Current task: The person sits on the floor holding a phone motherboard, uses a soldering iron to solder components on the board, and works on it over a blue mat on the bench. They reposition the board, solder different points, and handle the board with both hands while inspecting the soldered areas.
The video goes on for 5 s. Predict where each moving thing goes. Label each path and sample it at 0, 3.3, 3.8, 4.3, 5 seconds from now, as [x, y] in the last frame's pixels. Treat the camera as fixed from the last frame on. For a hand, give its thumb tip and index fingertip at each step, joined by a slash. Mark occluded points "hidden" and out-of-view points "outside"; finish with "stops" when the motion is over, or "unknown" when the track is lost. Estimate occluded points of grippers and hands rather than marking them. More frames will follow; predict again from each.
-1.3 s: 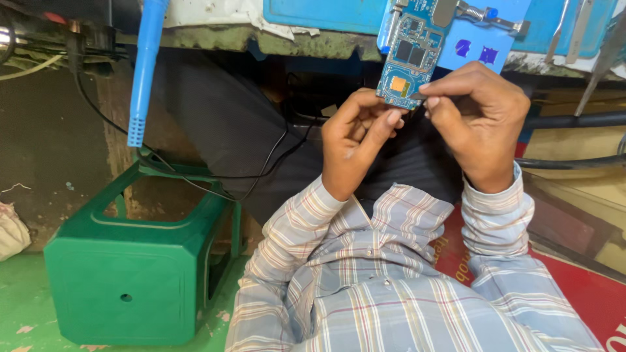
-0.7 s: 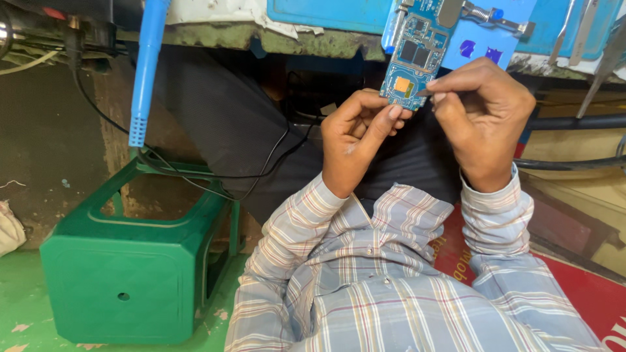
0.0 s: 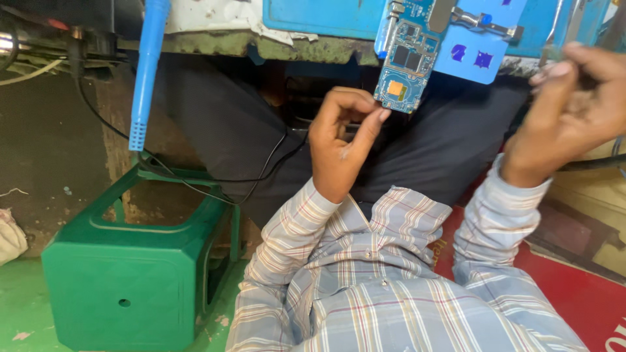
phone motherboard clamped in blue holder: [427, 44] hidden hidden hidden [516, 39]
right hand: [561, 62]/[563, 57] [558, 25]/[563, 12] [562, 22]/[563, 11] [559, 23]/[561, 15] [547, 33]/[567, 23]

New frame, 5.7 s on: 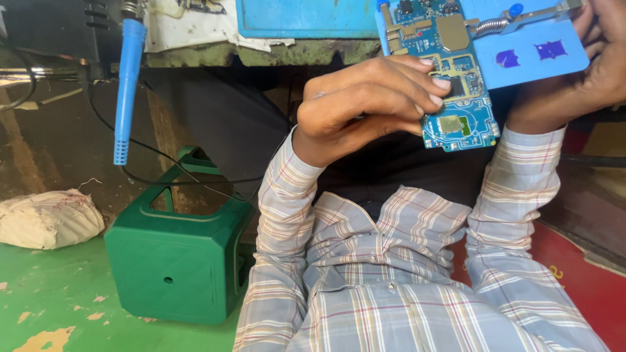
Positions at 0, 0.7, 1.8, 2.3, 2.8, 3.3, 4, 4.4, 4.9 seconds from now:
phone motherboard clamped in blue holder: [468, 61] [469, 56] [471, 48] [477, 30] outside outside outside outside outside
left hand: [420, 130]/[416, 111] [420, 129]/[419, 109] [432, 110]/[437, 78] [421, 57]/[429, 25] [442, 6]/outside [435, 4]/outside [431, 12]/outside [412, 46]/outside [415, 25]/outside
right hand: [588, 3]/outside [586, 2]/outside [554, 10]/outside outside outside outside outside [577, 1]/outside [561, 6]/outside

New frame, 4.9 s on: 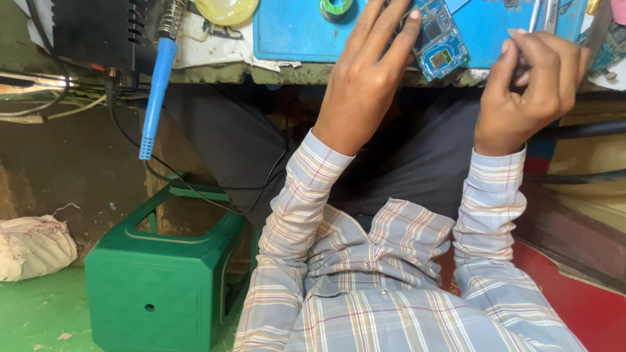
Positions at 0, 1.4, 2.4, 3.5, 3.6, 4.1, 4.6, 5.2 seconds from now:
phone motherboard clamped in blue holder: [438, 23] [409, 14] stops
small metal blade: [513, 33] [494, 19] stops
blue-handled soldering iron: [162, 68] [162, 68] outside hidden hidden [509, 45] [504, 43] [500, 44]
green solder wire spool: [336, 7] [336, 6] hidden [318, 7] [320, 6] [320, 16] [326, 20] [325, 21]
left hand: [400, 55]/[414, 12] [341, 17]/outside [342, 29]/outside [326, 25]/outside [325, 25]/outside [326, 42]/outside [336, 41]/[315, 4] [336, 41]/[314, 0]
right hand: [512, 44]/[513, 36] [269, 135]/[235, 125] [329, 19]/[349, 9] outside/[624, 72] outside/[597, 66] [586, 53]/[529, 60] [576, 44]/[528, 53] [571, 48]/[519, 62]

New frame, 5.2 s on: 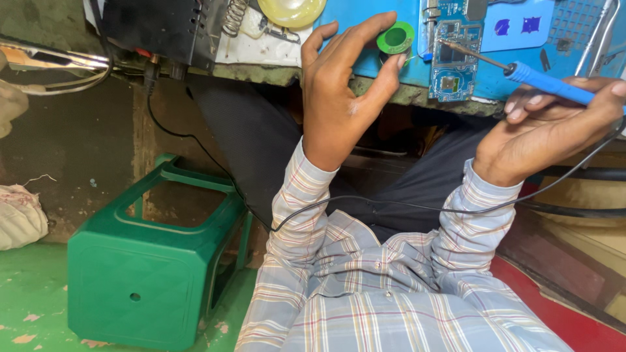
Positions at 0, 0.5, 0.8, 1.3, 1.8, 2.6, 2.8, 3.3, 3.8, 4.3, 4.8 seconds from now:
blue-handled soldering iron: [543, 83] [544, 82] [544, 82] [551, 81] [565, 92] [537, 147] [544, 145] [547, 141] [570, 125] [562, 130] [535, 142]
left hand: [400, 62]/[391, 19] [402, 62]/[392, 21] [403, 62]/[391, 22] [400, 57]/[388, 17] [394, 51]/[392, 9] [397, 52]/[394, 20] [399, 54]/[399, 21] [404, 59]/[400, 20] [400, 59]/[395, 21] [394, 58]/[389, 21] [394, 59]/[388, 28]
right hand: [622, 103]/[563, 105] outside/[564, 105] outside/[563, 106] outside/[570, 99] outside/[586, 112] [584, 172]/[554, 168] [585, 174]/[559, 168] [572, 172]/[556, 163] [599, 152]/[585, 143] [594, 156]/[575, 141] [568, 165]/[552, 150]

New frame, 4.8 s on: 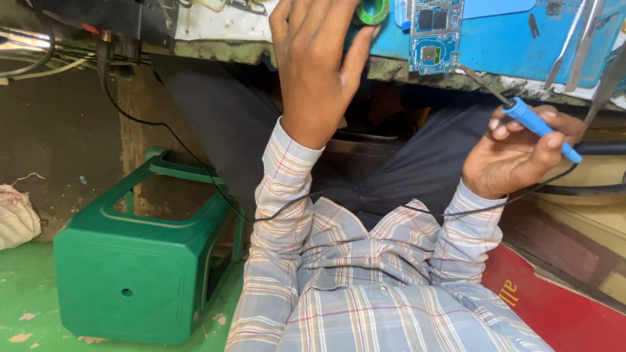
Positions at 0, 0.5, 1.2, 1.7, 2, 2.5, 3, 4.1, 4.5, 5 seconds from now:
blue-handled soldering iron: [525, 116] [486, 136] [489, 131] [493, 122] [493, 116] [512, 120] [510, 130] [498, 144] [497, 141] [501, 140]
left hand: [369, 29]/outside [377, 33]/outside [378, 30]/outside [377, 27]/outside [375, 27]/outside [375, 27]/outside [375, 27]/[361, 2] [372, 29]/[357, 4] [372, 29]/[358, 6] [375, 28]/[359, 16]
right hand: [559, 140]/[543, 125] [510, 162]/[514, 142] [510, 154]/[514, 136] [513, 150]/[521, 129] [512, 144]/[523, 123] [543, 146]/[537, 128] [542, 153]/[533, 138] [514, 169]/[519, 154] [514, 166]/[520, 151] [518, 165]/[521, 148]

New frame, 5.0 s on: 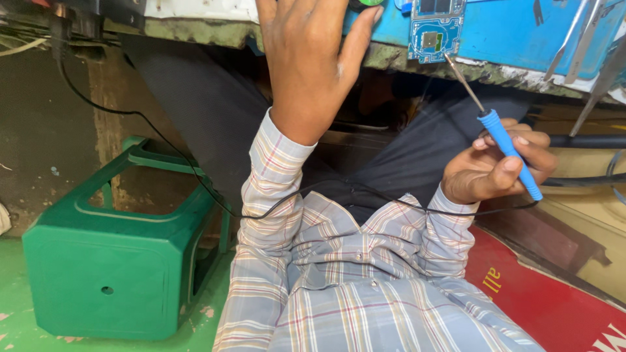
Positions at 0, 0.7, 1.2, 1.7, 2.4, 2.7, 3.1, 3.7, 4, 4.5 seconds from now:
blue-handled soldering iron: [499, 134] [497, 138] [482, 142] [503, 136] [523, 120] [525, 121] [509, 128] [499, 133] [512, 133] [508, 121]
left hand: [372, 10]/outside [370, 12]/[357, 0] [373, 10]/[357, 1] [382, 21]/outside [366, 22]/outside [410, 64]/[402, 47] [415, 65]/[409, 47] [405, 65]/[400, 53] stops
right hand: [516, 160]/[518, 142] [512, 163]/[519, 146] [489, 172]/[499, 156] [532, 170]/[524, 143] [564, 139]/[533, 129] [560, 141]/[542, 126] [530, 152]/[532, 134] [514, 157]/[518, 143] [531, 158]/[532, 142] [531, 145]/[533, 128]

